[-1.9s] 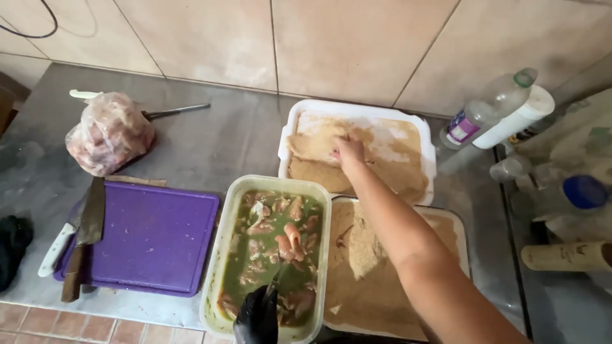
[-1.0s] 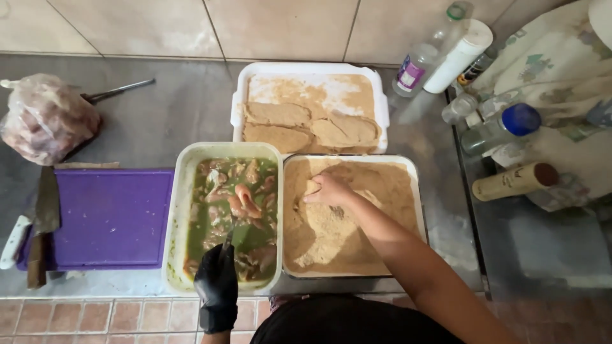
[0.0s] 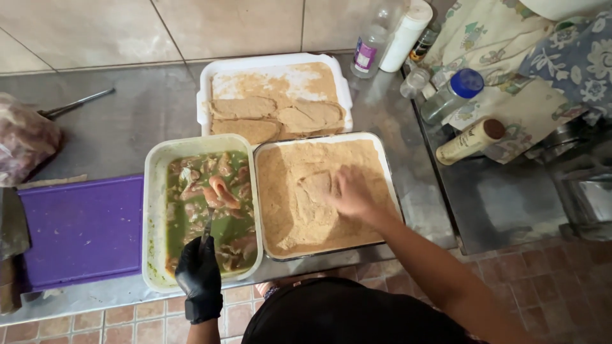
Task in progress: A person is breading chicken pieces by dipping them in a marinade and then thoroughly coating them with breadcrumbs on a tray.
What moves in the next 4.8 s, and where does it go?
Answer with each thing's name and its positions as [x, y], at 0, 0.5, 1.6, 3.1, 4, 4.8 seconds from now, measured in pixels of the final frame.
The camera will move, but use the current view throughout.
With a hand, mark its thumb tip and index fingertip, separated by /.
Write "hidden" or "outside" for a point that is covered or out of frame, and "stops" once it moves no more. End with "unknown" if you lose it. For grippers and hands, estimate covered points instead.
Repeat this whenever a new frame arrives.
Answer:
oval breaded chicken cutlet: [318, 187] [317, 193] [341, 204] hidden hidden [314, 190]
right hand: [324, 188]/[338, 191] [331, 200]/[311, 189] [336, 184]/[326, 189] [264, 200]/[261, 177] [307, 167]/[303, 151] [296, 198]/[302, 167]

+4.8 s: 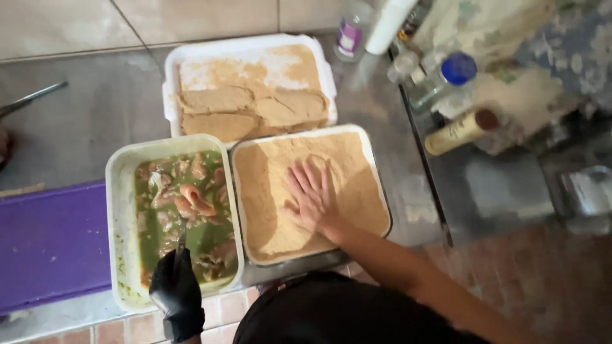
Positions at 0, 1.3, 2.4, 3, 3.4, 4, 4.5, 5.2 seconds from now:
oval breaded chicken cutlet: [310, 191] [310, 191] [310, 191] [310, 191] [300, 210] [301, 199] stops
right hand: [280, 204]/[286, 171] [316, 244]/[324, 179] [256, 175]/[277, 141] [271, 238]/[268, 203] [305, 197]/[293, 192] [314, 175]/[328, 149] [318, 191]/[333, 199] [267, 184]/[255, 160]

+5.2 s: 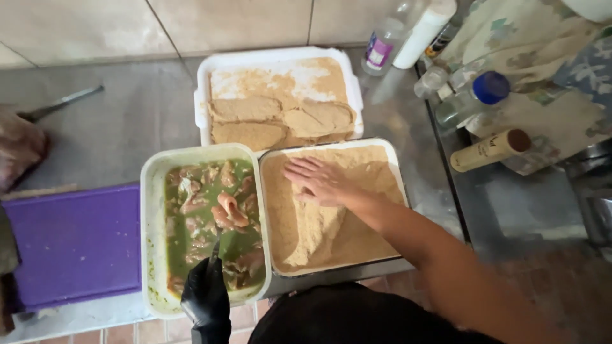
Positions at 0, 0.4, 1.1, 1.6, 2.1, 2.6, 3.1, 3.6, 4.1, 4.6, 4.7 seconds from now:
oval breaded chicken cutlet: [321, 212] [321, 212] [321, 212] [328, 204] [339, 207] [334, 208] stops
right hand: [294, 195]/[283, 170] [288, 191]/[284, 165] [276, 227]/[278, 192] [323, 172]/[333, 164] [357, 194]/[347, 177] [283, 233]/[269, 195] [347, 182]/[330, 184] [321, 182]/[344, 154] [306, 214]/[322, 182] [339, 197]/[360, 171] [331, 192]/[356, 166]

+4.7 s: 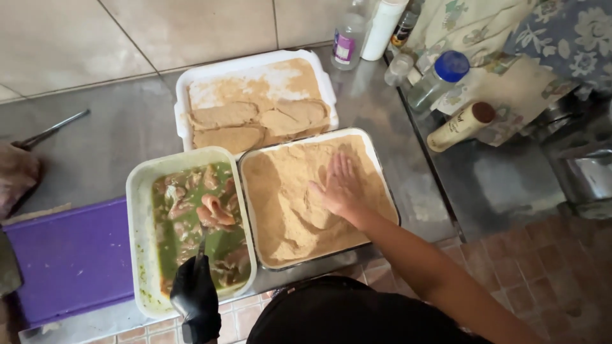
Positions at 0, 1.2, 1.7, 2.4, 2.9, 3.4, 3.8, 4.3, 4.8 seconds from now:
oval breaded chicken cutlet: [312, 199] [318, 199] [306, 201] [306, 201] [306, 201] [306, 201] [306, 201] [297, 204] [319, 118]
raw marinated chicken piece: [215, 212] [215, 212] [216, 211] [216, 212] [218, 211] [217, 210] [218, 210] [218, 209] [188, 208]
right hand: [308, 182]/[330, 156] [322, 180]/[311, 178] [319, 228]/[336, 183] [314, 170]/[306, 158] [286, 190]/[291, 161] [261, 230]/[265, 194] [302, 177]/[307, 177] [309, 200]/[309, 184] [314, 105]/[325, 101]

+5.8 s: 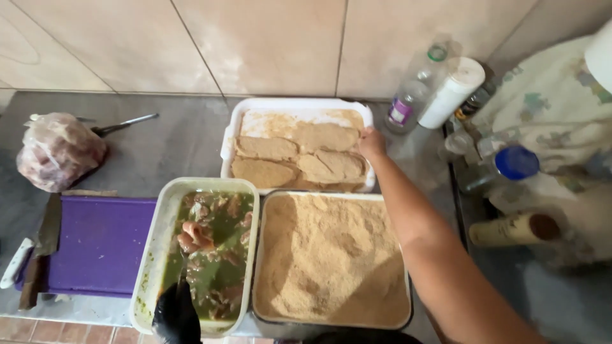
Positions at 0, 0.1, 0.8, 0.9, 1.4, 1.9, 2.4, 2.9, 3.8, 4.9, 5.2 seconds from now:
metal fork: [185, 270] [185, 270] [177, 276] [186, 272] [288, 278] [272, 296] [269, 297] [267, 297] [263, 285] [260, 285] [276, 279]
tapered breaded chicken cutlet: [316, 268] [316, 268] [316, 268] [316, 268] [316, 268] [332, 271] [345, 248] [333, 252] stops
raw marinated chicken piece: [196, 238] [198, 235] [206, 226] [216, 223] [315, 249] [294, 261] [295, 261] [294, 262] [285, 256] [287, 253] [301, 246]
left hand: [182, 280]/[192, 289] [184, 281]/[184, 282] [180, 293]/[174, 289] [188, 290]/[182, 286] [284, 281]/[283, 288] [263, 309]/[263, 316] [257, 311]/[259, 315] [256, 312]/[261, 310] [250, 306]/[253, 296] [250, 305]/[255, 298] [267, 294]/[270, 288]
right hand: [363, 139]/[361, 137] [361, 144]/[360, 144] [283, 305]/[286, 264] [283, 315]/[287, 269] [350, 264]/[355, 250] [316, 271]/[332, 264] [339, 254]/[339, 250] [338, 234]/[345, 219] [331, 239]/[337, 215] [309, 252]/[314, 228] [318, 217]/[314, 206]

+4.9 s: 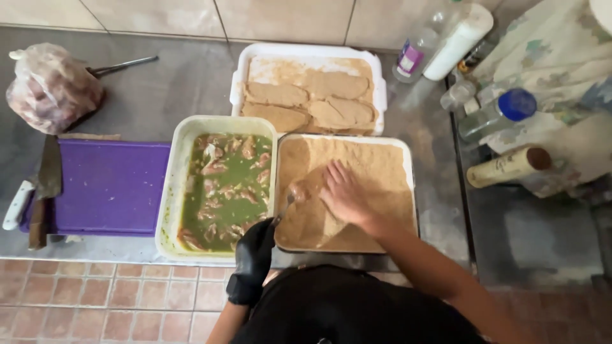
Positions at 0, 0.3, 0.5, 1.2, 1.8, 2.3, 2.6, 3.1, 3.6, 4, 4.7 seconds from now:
metal fork: [283, 210] [294, 209] [293, 223] [286, 226] [214, 200] [212, 204] [201, 211] [202, 192] hidden hidden hidden
left hand: [275, 226]/[278, 222] [287, 221]/[287, 219] [291, 229]/[294, 242] [274, 248]/[278, 247] [209, 223]/[211, 216] [209, 220]/[207, 213] [202, 225]/[198, 218] [196, 200]/[195, 202] [213, 200]/[215, 203] [195, 211]/[192, 203] [193, 186]/[200, 187]
right hand: [321, 189]/[325, 167] [328, 158]/[324, 148] [329, 166]/[310, 163] [313, 168]/[318, 167] [337, 189]/[337, 183] [354, 217]/[363, 195] [345, 190]/[337, 167] [307, 189]/[320, 157] stops

